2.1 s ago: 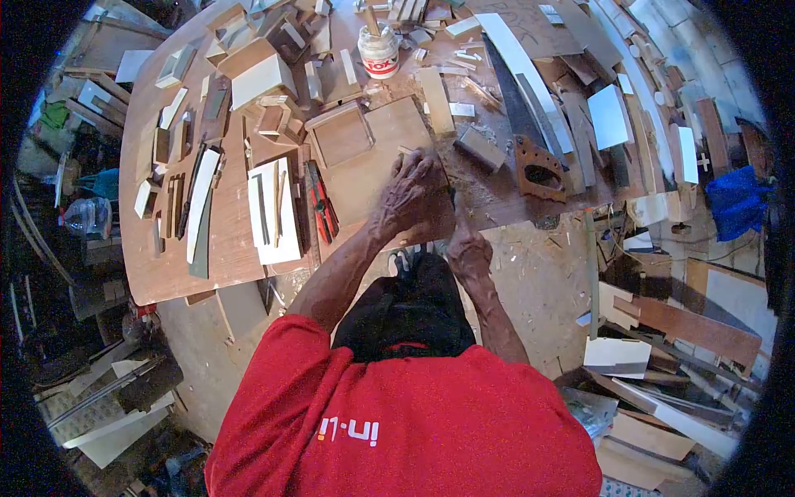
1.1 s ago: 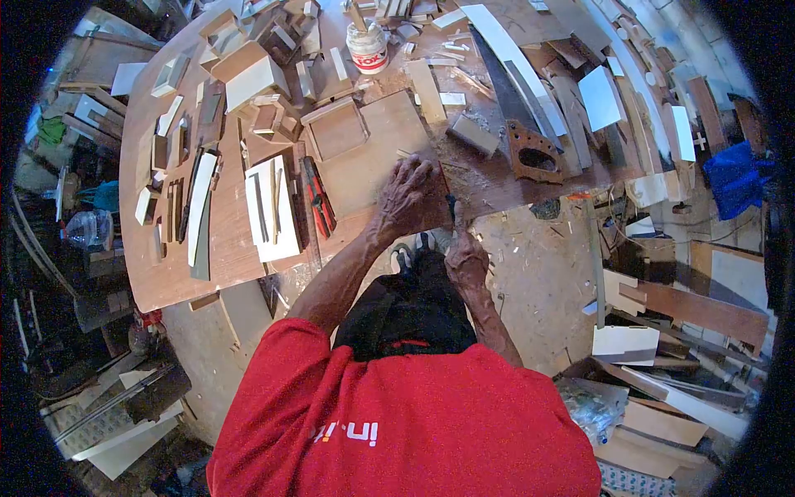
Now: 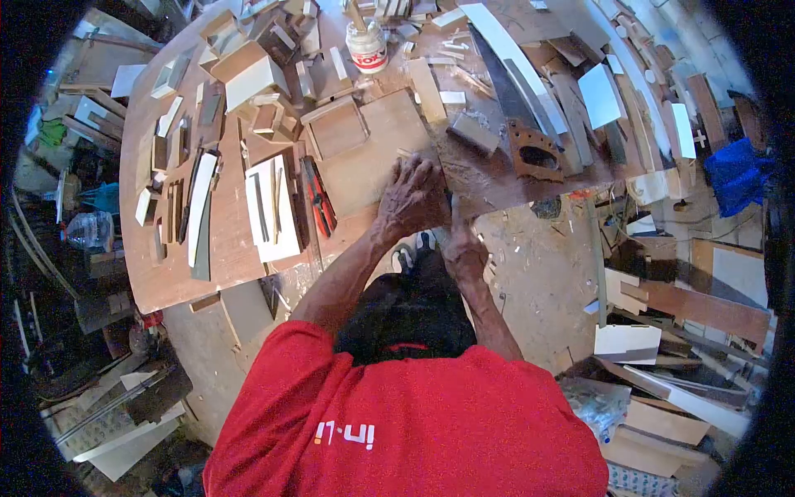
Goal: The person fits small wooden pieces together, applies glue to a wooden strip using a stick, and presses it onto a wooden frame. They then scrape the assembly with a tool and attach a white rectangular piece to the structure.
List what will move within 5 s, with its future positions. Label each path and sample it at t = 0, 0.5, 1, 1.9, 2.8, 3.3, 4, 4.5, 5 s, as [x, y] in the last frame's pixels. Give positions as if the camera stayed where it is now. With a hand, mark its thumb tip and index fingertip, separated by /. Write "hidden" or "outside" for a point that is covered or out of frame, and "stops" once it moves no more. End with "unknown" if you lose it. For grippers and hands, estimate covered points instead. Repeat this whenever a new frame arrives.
right hand: [446, 240]/[454, 210] [451, 244]/[458, 220] [452, 245]/[456, 228] [443, 247]/[455, 236] [445, 249]/[458, 234] [453, 236]/[454, 234] [454, 246]/[458, 224] [454, 243]/[461, 210] [453, 231]/[457, 208]

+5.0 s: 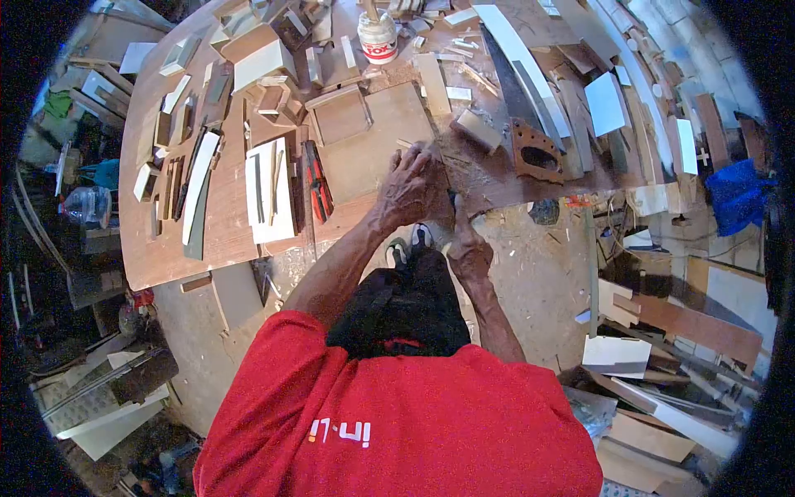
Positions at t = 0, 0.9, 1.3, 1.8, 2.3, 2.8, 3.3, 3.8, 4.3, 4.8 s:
thin wooden strip: [411, 147] [411, 147] [413, 146] [413, 144] [414, 145] [414, 145] [414, 145] [419, 129] [416, 139] [423, 132]
red and black cutter with blue saw blade: [452, 199] [454, 200] [457, 202] [453, 190] [452, 183] [456, 191] [458, 191] [489, 163] [449, 127] [460, 138]
left hand: [432, 195]/[440, 164] [432, 196]/[438, 163] [436, 194]/[441, 163] [434, 200]/[442, 160] [438, 201]/[445, 162] [436, 200]/[443, 162] [434, 195]/[442, 165] [437, 165]/[437, 138] [418, 143]/[419, 134] [425, 136]/[426, 131]
right hand: [450, 225]/[455, 202] [449, 243]/[456, 219] [458, 240]/[463, 210] [453, 229]/[461, 197] [458, 223]/[464, 193] [460, 227]/[464, 189] [460, 227]/[462, 199] [484, 179]/[491, 169] [452, 149]/[470, 139] [475, 149]/[483, 126]

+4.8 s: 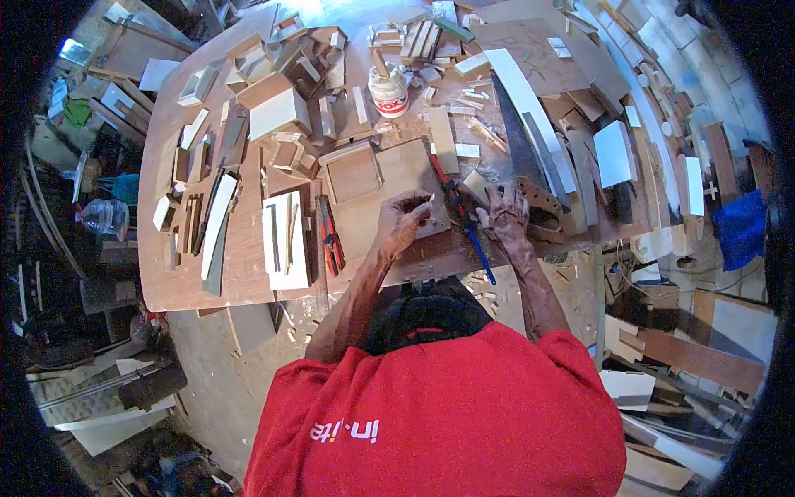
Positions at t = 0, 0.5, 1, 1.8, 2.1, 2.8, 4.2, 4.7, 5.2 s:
thin wooden strip: [429, 200] [434, 206] [442, 203] [448, 198] [448, 194] [384, 174] [305, 196] [311, 182] [319, 181]
sanding block: [482, 189] [452, 194] [462, 198] [464, 183] [485, 189] hidden [455, 194] stops
left hand: [430, 205]/[432, 199] [440, 202]/[442, 201] [446, 202]/[450, 198] [449, 204]/[452, 198] [446, 201]/[443, 182] [369, 188]/[363, 163] [294, 188]/[288, 161] [303, 206]/[288, 173] [303, 214]/[291, 203]
right hand: [481, 210]/[489, 187] [475, 205]/[470, 179] [481, 211]/[475, 180] [481, 203]/[476, 174] [485, 201]/[485, 179] [424, 165]/[424, 163] [332, 216]/[330, 206] [333, 167]/[331, 161] [346, 149]/[339, 146]

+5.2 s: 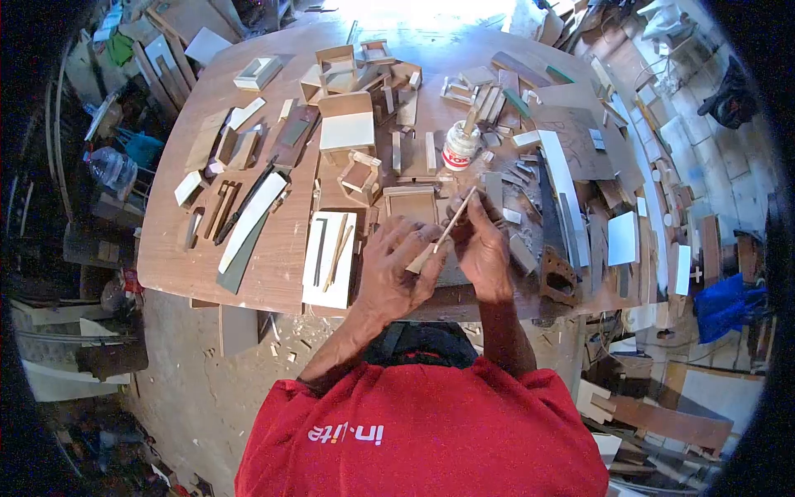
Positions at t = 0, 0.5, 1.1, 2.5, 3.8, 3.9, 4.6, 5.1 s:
thin wooden strip: [453, 220] [458, 225] [447, 222] [437, 223] [426, 209] [431, 211] [451, 201] [459, 194]
left hand: [440, 244]/[436, 233] [451, 237]/[458, 219] [439, 222]/[441, 217] [425, 218]/[431, 213] [424, 218]/[433, 215] [425, 220]/[432, 217] [437, 213]/[439, 203] [448, 203]/[444, 194]
right hand: [475, 200]/[467, 195] [471, 218]/[457, 204] [465, 243]/[460, 234] [457, 255]/[465, 251] [443, 243]/[448, 237] [449, 234]/[453, 229] [470, 198]/[468, 194] [491, 192]/[490, 187]

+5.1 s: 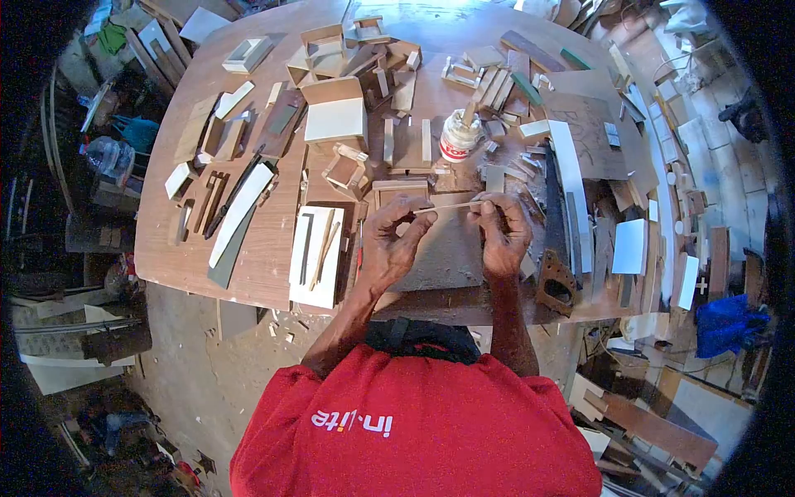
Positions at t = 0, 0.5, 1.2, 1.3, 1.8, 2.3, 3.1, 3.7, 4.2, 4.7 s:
thin wooden strip: [447, 206] [445, 203] [443, 203] [443, 199] [432, 206] [433, 227] [438, 232] [450, 233] [457, 229] [462, 237]
sanding block: [528, 266] [528, 266] [528, 266] [528, 266] [528, 266] [528, 266] [518, 257] [502, 248] [469, 224] [476, 211]
left hand: [433, 218]/[429, 207] [428, 210]/[427, 201] [427, 210]/[424, 199] [423, 205]/[419, 196] [429, 204]/[434, 210] [431, 225]/[433, 214] [441, 236]/[437, 207] [449, 232]/[451, 211] [457, 227]/[460, 203] [462, 236]/[467, 218]
right hand: [485, 204]/[484, 197] [484, 204]/[487, 197] [481, 200]/[480, 198] [480, 203]/[479, 200] [463, 229]/[464, 224] [520, 264]/[519, 264] [490, 277]/[503, 264] [496, 253]/[502, 232] [472, 241]/[475, 213] [480, 233]/[484, 204]

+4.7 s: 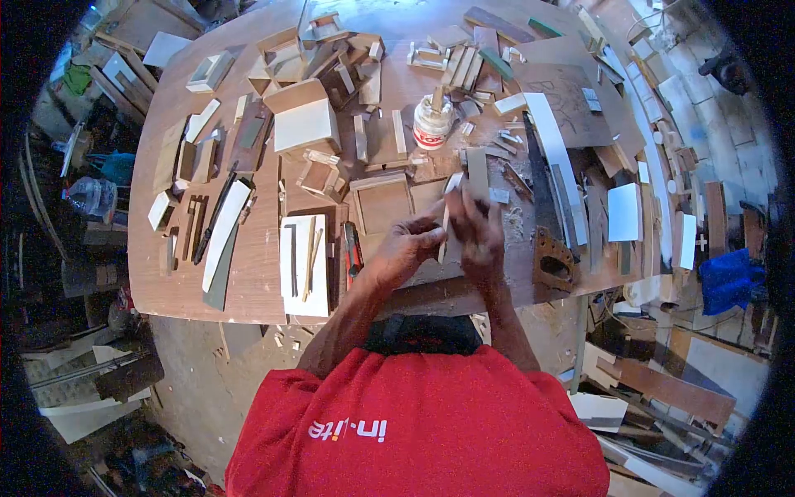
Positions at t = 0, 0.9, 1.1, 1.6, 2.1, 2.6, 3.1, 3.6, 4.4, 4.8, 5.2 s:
thin wooden strip: [445, 230] [440, 198] [441, 195] [445, 199] [445, 201] [440, 215] [453, 225] [432, 261] [429, 265] [415, 253] [405, 233]
sanding block: [456, 201] [452, 209] [454, 206] [456, 195] [456, 197] [527, 211] [511, 239] stops
left hand: [444, 229]/[448, 209] [441, 198]/[442, 211] [438, 195]/[440, 208] [439, 182]/[440, 200] [444, 194]/[449, 200] [434, 197]/[442, 204] [442, 211]/[448, 222] [411, 243]/[421, 241] [420, 266]/[424, 258] [401, 246]/[406, 246] [392, 227]/[394, 228]
right hand: [464, 222]/[464, 193] [463, 214]/[453, 225] [461, 211]/[450, 205] [459, 212]/[455, 202] [460, 210]/[455, 203] [517, 212]/[525, 196] [495, 237]/[479, 236] [449, 273]/[439, 273] [456, 281]/[454, 274] [438, 262]/[435, 253] [427, 238]/[424, 230]

